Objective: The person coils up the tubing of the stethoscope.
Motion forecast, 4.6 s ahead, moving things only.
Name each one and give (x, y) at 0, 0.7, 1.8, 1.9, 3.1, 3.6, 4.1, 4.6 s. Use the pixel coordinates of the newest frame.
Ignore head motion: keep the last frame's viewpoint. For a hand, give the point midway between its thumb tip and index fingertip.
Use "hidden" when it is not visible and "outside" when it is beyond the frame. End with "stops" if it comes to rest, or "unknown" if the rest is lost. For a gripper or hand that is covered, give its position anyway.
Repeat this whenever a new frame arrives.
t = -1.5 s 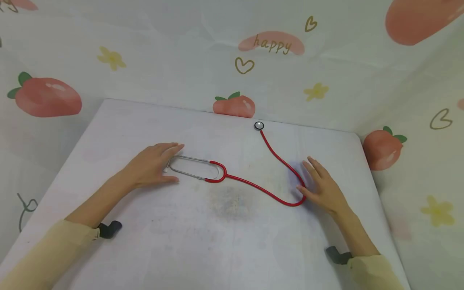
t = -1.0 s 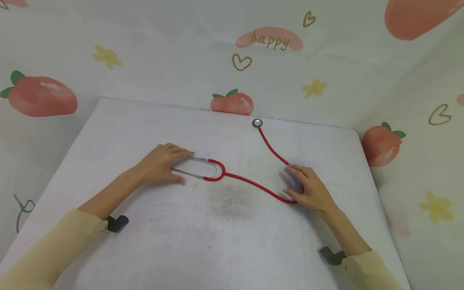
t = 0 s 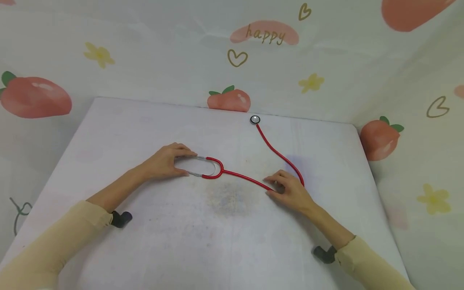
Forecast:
red stethoscope: (223, 171) (225, 167) (226, 156) (227, 154) (239, 164) (238, 156) (240, 152) (243, 156)
left hand: (189, 166) (189, 166) (187, 158) (186, 157) (200, 162) (202, 157) (205, 153) (209, 156)
right hand: (264, 189) (266, 187) (281, 164) (284, 160) (279, 140) (265, 156) (245, 177) (236, 172)

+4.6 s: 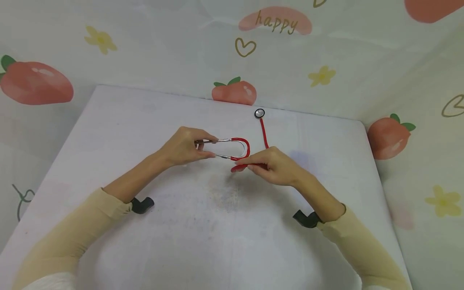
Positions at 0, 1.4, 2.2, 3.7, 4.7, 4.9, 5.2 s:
red stethoscope: (248, 151) (247, 177) (247, 177) (238, 146) (222, 131) stops
left hand: (213, 151) (225, 168) (226, 170) (214, 142) (198, 125) stops
right hand: (240, 168) (238, 150) (228, 150) (233, 153) (232, 168) (235, 167) (239, 168)

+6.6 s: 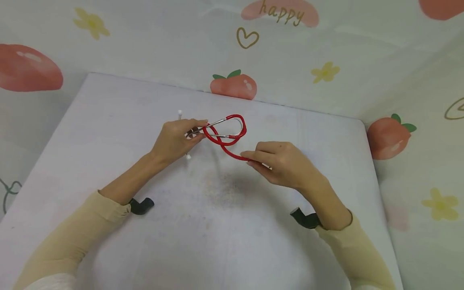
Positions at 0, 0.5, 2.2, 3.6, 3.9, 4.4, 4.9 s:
red stethoscope: (225, 136) (233, 157) (237, 152) (216, 129) (212, 126) (212, 135) (227, 159)
left hand: (203, 131) (217, 149) (221, 143) (199, 126) (193, 122) (198, 131) (209, 153)
right hand: (244, 162) (242, 148) (230, 140) (231, 153) (235, 160) (243, 160) (244, 151)

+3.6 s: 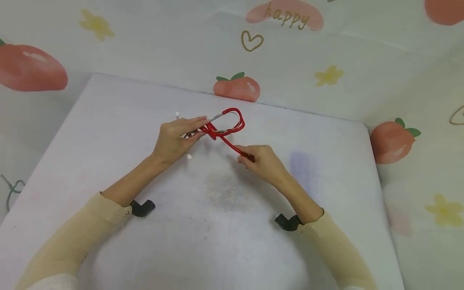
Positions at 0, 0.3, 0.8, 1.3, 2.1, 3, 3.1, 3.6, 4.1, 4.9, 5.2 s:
red stethoscope: (220, 131) (215, 128) (216, 137) (230, 161) (241, 182) (233, 150) (232, 148) (228, 143) (230, 144) (229, 147) (229, 149)
left hand: (203, 128) (197, 124) (201, 133) (212, 155) (226, 177) (217, 147) (216, 145) (213, 140) (215, 141) (215, 144) (216, 147)
right hand: (233, 155) (238, 162) (246, 163) (248, 153) (244, 136) (237, 154) (236, 155) (239, 159) (240, 162) (238, 157) (241, 153)

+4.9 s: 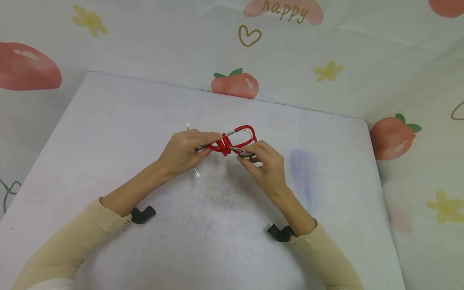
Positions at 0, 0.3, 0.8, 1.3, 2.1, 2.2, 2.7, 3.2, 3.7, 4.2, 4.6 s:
right hand: (236, 155) (239, 152) (241, 149) (244, 142) (245, 141) (245, 140) (244, 143) (244, 144) (245, 143) (245, 145) (245, 150)

